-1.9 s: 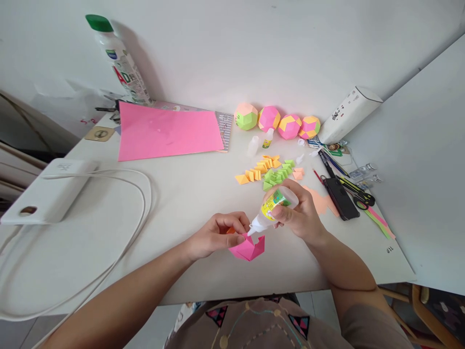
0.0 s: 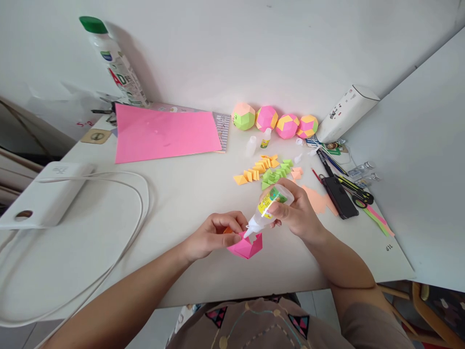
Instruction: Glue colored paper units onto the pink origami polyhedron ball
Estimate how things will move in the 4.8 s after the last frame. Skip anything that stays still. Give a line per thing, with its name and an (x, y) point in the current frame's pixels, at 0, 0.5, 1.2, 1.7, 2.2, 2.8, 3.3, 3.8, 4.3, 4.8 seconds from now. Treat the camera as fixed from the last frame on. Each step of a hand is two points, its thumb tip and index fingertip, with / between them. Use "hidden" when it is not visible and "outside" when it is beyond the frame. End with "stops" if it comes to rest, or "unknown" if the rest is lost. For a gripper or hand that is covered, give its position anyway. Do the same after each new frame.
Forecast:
clear glue bottle with yellow-green label: (269, 207) (270, 209) (276, 195) (260, 206) (263, 210) (270, 210) (271, 206) (266, 196) (265, 199) (266, 202)
partly built pink origami ball: (244, 244) (244, 245) (249, 242) (243, 226) (245, 225) (250, 225) (252, 225) (257, 235) (255, 242) (255, 244)
left hand: (242, 238)/(242, 242) (242, 239)/(242, 243) (239, 240)/(243, 241) (244, 225)/(247, 226) (244, 236)/(249, 215) (246, 241)/(245, 224) (241, 229)/(238, 232) (245, 230)/(245, 241) stops
right hand: (264, 212)/(275, 206) (265, 212)/(277, 207) (294, 175)/(276, 195) (265, 182)/(255, 207) (265, 185)/(265, 211) (270, 190)/(271, 204) (268, 183)/(271, 202) (281, 183)/(273, 189) (278, 195)/(275, 196) (278, 199)/(276, 198)

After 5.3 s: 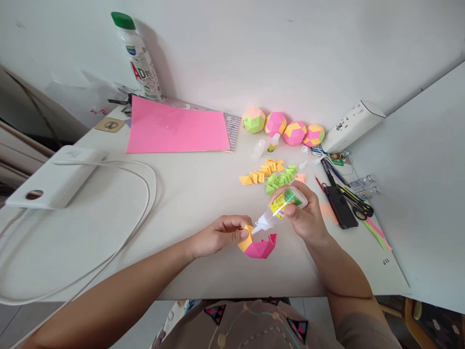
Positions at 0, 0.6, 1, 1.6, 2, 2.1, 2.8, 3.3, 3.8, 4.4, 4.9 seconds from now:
clear glue bottle with yellow-green label: (280, 206) (281, 204) (282, 202) (284, 200) (280, 184) (276, 178) (256, 194) stops
partly built pink origami ball: (257, 247) (257, 249) (256, 249) (256, 246) (256, 244) (255, 245) (255, 242) (252, 239) (253, 224) (250, 226) (251, 228)
yellow-orange folded paper unit: (245, 179) (245, 179) (245, 179) (245, 179) (245, 179) (245, 179) (248, 179) (249, 179) (253, 205) (251, 208) (251, 209)
left hand: (250, 232)/(247, 243) (250, 232)/(246, 243) (251, 233)/(247, 243) (249, 230)/(247, 240) (248, 229)/(244, 240) (247, 229)/(243, 240) (244, 230)/(240, 242) (243, 225)/(240, 237) (243, 220)/(245, 232) (242, 219)/(245, 230) (241, 216)/(242, 226)
right hand: (284, 208)/(283, 205) (285, 206)/(283, 204) (284, 203)/(284, 203) (288, 195)/(285, 199) (287, 174)/(282, 179) (277, 180)/(277, 179) (250, 184)/(251, 181) (254, 180)/(251, 181) (259, 205)/(254, 204) (252, 204)/(254, 210) (253, 204)/(254, 208)

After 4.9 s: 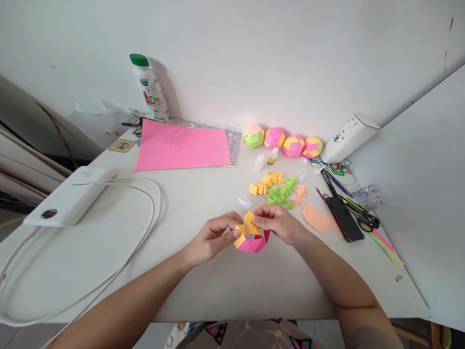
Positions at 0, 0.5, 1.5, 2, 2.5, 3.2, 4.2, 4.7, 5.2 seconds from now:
clear glue bottle with yellow-green label: (252, 207) (252, 207) (256, 208) (269, 193) (282, 206) (276, 209) (277, 211) (283, 200) (286, 196)
partly built pink origami ball: (251, 243) (251, 241) (244, 238) (240, 234) (242, 235) (242, 237) stops
yellow-orange folded paper unit: (251, 224) (255, 218) (253, 222) (249, 218) (248, 213) stops
left hand: (240, 231)/(242, 242) (241, 230)/(241, 242) (242, 240)/(241, 246) (239, 230)/(238, 239) (241, 234)/(243, 237) (243, 236)/(245, 240) (243, 235)/(246, 238) (242, 235)/(243, 240) (241, 232)/(242, 237)
right hand: (252, 219)/(253, 223) (255, 212)/(257, 216) (256, 209)/(253, 211) (265, 204)/(265, 192) (283, 209)/(286, 198) (280, 218)/(283, 207) (279, 218)/(281, 207) (290, 188)/(289, 191) (291, 182)/(291, 188)

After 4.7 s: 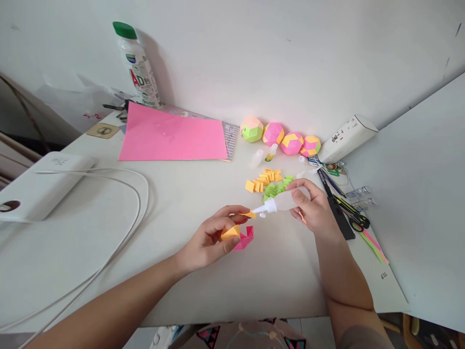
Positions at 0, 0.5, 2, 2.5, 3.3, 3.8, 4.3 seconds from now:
clear glue bottle with yellow-green label: (286, 201) (286, 195) (284, 198) (267, 190) (260, 192) stops
partly built pink origami ball: (240, 238) (239, 239) (237, 239) (236, 240) (236, 248) (236, 247) (242, 239)
yellow-orange folded paper unit: (248, 215) (249, 212) (247, 213) (248, 215) (251, 230) (248, 227) (253, 221)
left hand: (239, 236)/(240, 241) (238, 232)/(239, 238) (238, 232)/(236, 239) (233, 228)/(231, 238) (233, 240)/(232, 247) (232, 240)/(231, 245) (235, 221)/(233, 228)
right hand: (292, 188)/(290, 191) (293, 181)/(291, 188) (290, 188)/(291, 190) (262, 201)/(263, 184) (258, 217)/(252, 230) (253, 223)/(253, 229) (260, 228)/(258, 227)

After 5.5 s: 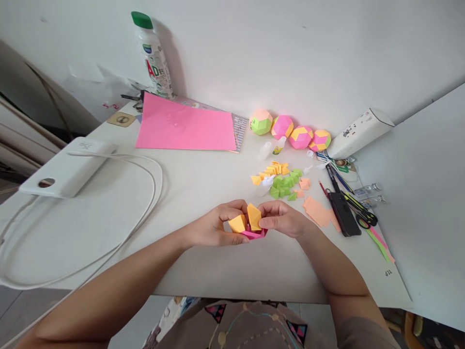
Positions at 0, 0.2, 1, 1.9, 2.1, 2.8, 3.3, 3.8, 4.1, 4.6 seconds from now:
right hand: (259, 223)/(256, 223) (258, 225)/(255, 224) (256, 225)/(254, 225) (256, 222)/(263, 229) (255, 224)/(261, 231) (256, 224)/(253, 226) (254, 230)/(250, 226) stops

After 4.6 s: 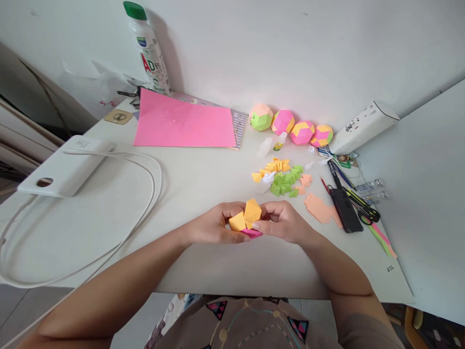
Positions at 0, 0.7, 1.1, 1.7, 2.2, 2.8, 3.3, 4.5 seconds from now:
partly built pink origami ball: (246, 229) (245, 229) (244, 219) (243, 220) (242, 221) (243, 222) (245, 226) (244, 228)
yellow-orange folded paper unit: (252, 211) (252, 212) (260, 207) (261, 208) (261, 211) (259, 211) (256, 214) (253, 218)
left hand: (250, 240)/(247, 234) (249, 239)/(246, 234) (252, 227)/(249, 223) (251, 227)/(239, 226) (251, 227)/(238, 227) (250, 227)/(239, 229) (249, 234)/(242, 236) (249, 238)/(246, 238)
right hand: (252, 226)/(256, 227) (253, 225)/(256, 226) (259, 219)/(255, 218) (261, 219)/(256, 219) (259, 221)/(257, 224) (259, 221)/(256, 224) (259, 226)/(259, 226) (257, 230)/(261, 230)

